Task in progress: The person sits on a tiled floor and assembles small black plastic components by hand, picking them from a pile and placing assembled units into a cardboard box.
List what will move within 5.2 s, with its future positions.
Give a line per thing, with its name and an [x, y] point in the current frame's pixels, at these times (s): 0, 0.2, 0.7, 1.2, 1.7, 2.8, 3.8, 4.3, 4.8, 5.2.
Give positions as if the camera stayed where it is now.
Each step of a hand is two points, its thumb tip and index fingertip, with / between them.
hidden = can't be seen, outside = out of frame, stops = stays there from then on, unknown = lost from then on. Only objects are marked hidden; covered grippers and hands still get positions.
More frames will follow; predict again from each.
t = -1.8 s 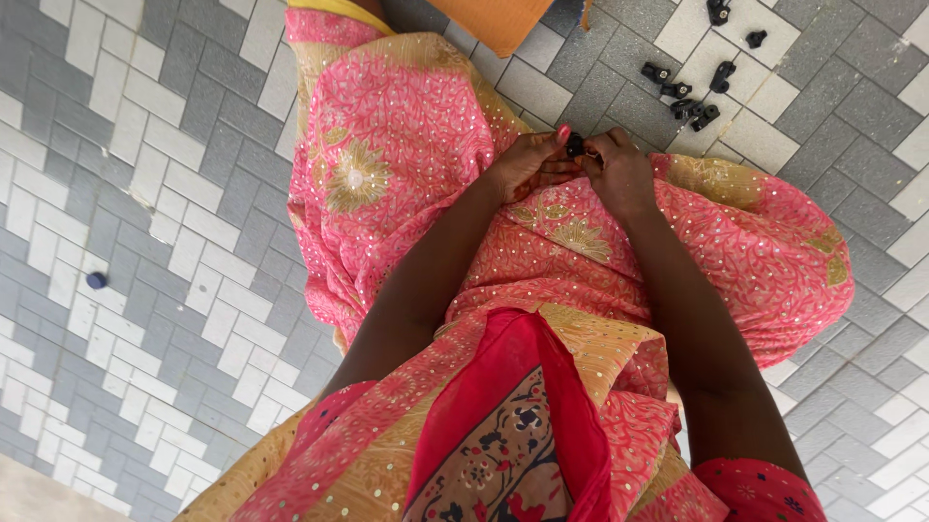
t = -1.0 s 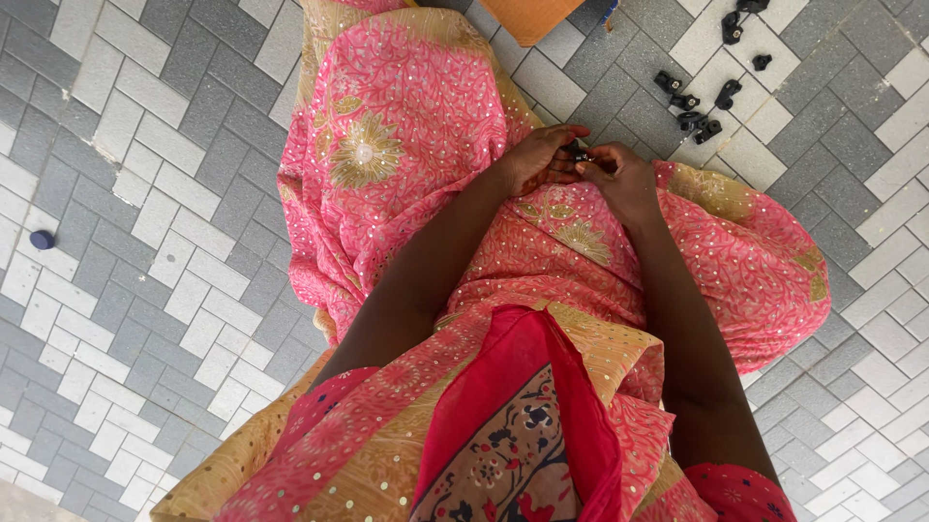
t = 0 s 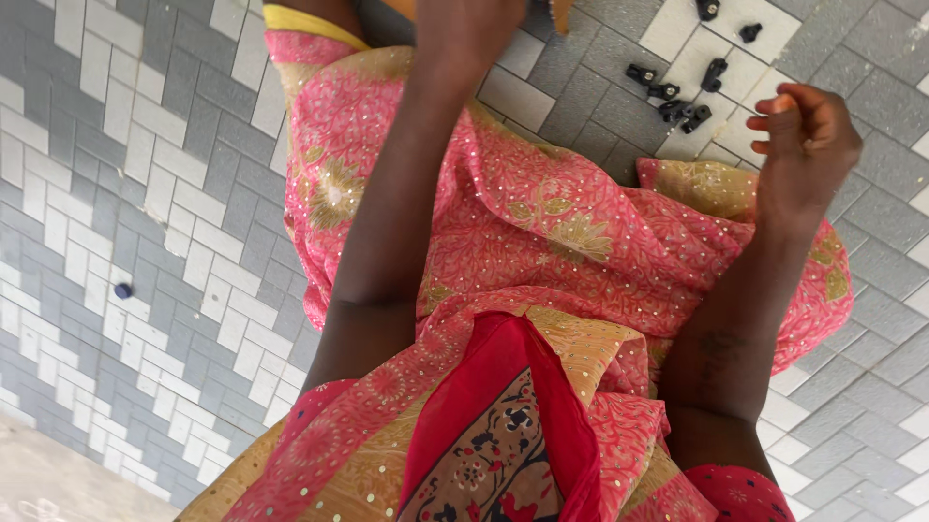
black plastic elbow component: [663, 91] [663, 91] [674, 96] [640, 89] [596, 124] [584, 147] [583, 161] [586, 114] hidden hidden
black plastic elbow component: [642, 74] [642, 74] [641, 70] [629, 81] [618, 91] [618, 91] [618, 91] [618, 91] [618, 91] [628, 95]
right hand: [781, 104]/[780, 92] [799, 92]/[798, 88] [861, 73]/[856, 72] [731, 86]/[739, 77] [607, 141]/[611, 103] [588, 152]/[587, 170] [587, 157]/[589, 156] [684, 101]/[677, 107] [848, 86]/[836, 88] [870, 82]/[857, 77]

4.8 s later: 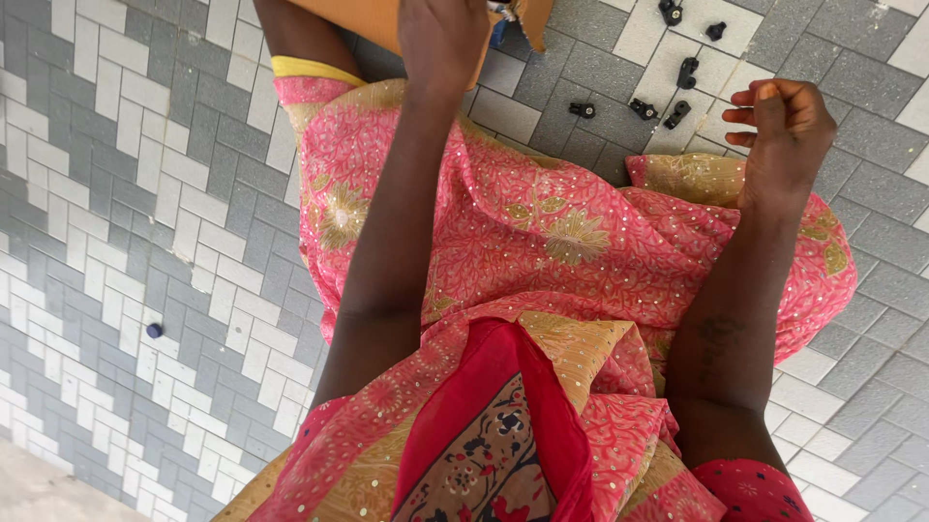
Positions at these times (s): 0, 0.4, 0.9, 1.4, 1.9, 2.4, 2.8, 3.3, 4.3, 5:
black plastic elbow component: [582, 109] [585, 115] [576, 124] [568, 133] [560, 140] [573, 150] [579, 158] [576, 161] stops
black plastic elbow component: [643, 109] [643, 109] [652, 139] [563, 144] [599, 114] [600, 175] [606, 182] stops
left hand: outside/[474, 1] [588, 126]/[599, 101] [648, 139]/[667, 127] [572, 151]/[577, 132] [558, 157]/[559, 130] [559, 151]/[566, 142] [563, 160]/[569, 147] [557, 162]/[563, 151] [559, 154]/[565, 152] [557, 153]/[566, 146]
right hand: [766, 87]/[757, 89] [783, 81]/[772, 78] [798, 70]/[783, 71] [644, 107]/[641, 105] [596, 128]/[600, 115] [579, 144]/[583, 149] [577, 158]/[579, 157] [578, 161]/[571, 158] [566, 157]/[578, 174] [571, 168]/[566, 165]

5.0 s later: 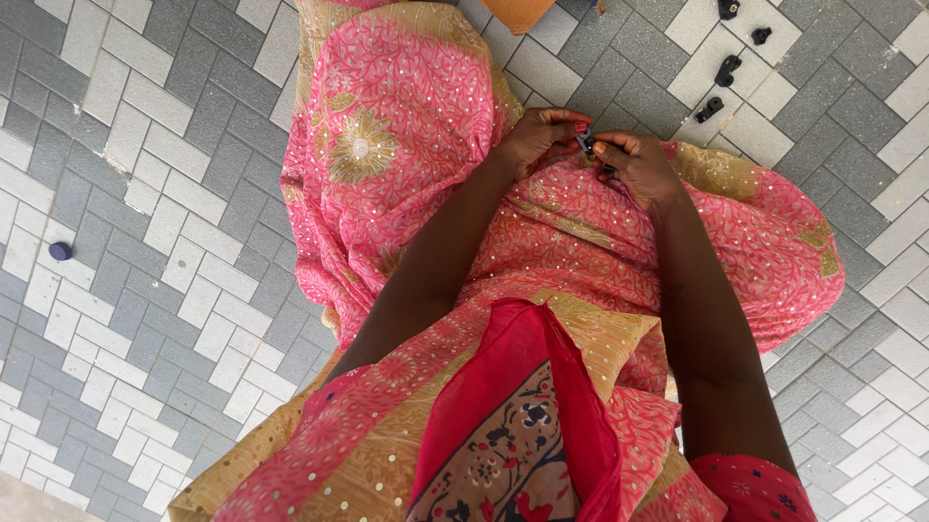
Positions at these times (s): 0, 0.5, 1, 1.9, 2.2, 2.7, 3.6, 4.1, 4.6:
black plastic elbow component: [607, 170] [617, 141] hidden hidden hidden hidden hidden hidden hidden
left hand: [579, 127]/[587, 122] [583, 123]/[590, 126] [579, 137]/[588, 121] [582, 149]/[592, 131] [581, 155]/[591, 136] [579, 144]/[587, 125] [580, 150]/[586, 109] stops
right hand: [597, 147]/[590, 143] [599, 140]/[602, 119] [598, 139]/[601, 128] [596, 133]/[601, 137] [603, 128]/[600, 153] [595, 136]/[595, 138] [601, 133]/[597, 146] [602, 137]/[605, 131] [612, 125]/[607, 139]

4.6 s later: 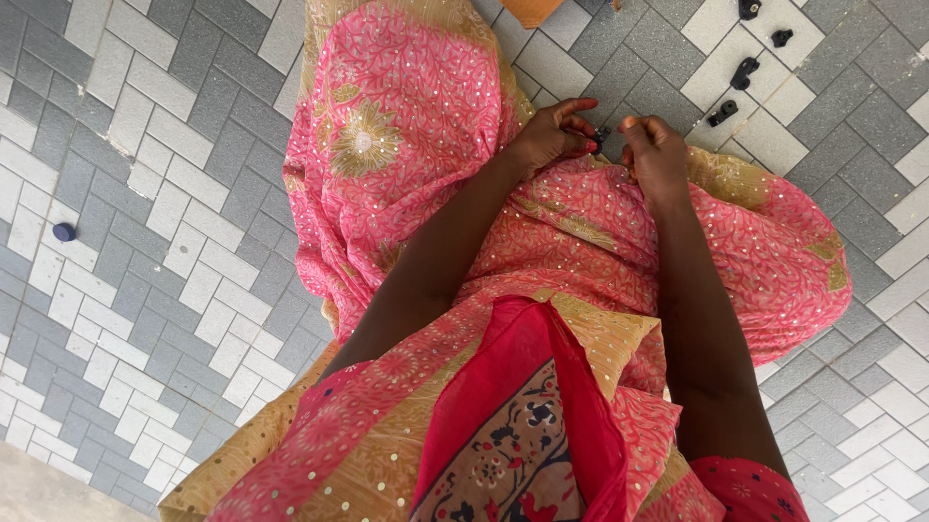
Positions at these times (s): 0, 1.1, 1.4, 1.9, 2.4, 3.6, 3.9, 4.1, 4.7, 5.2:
left hand: [588, 148]/[595, 105] [587, 148]/[595, 104] [586, 148]/[595, 104] [586, 146]/[593, 103] [587, 146]/[595, 104] [587, 156]/[601, 133] [586, 152]/[598, 126] stops
right hand: [625, 122]/[618, 136] [626, 116]/[614, 136] [611, 134]/[610, 144] [617, 139]/[609, 137] [610, 136]/[608, 137] [612, 124]/[605, 149] [610, 133]/[602, 146] [607, 136]/[606, 132] stops

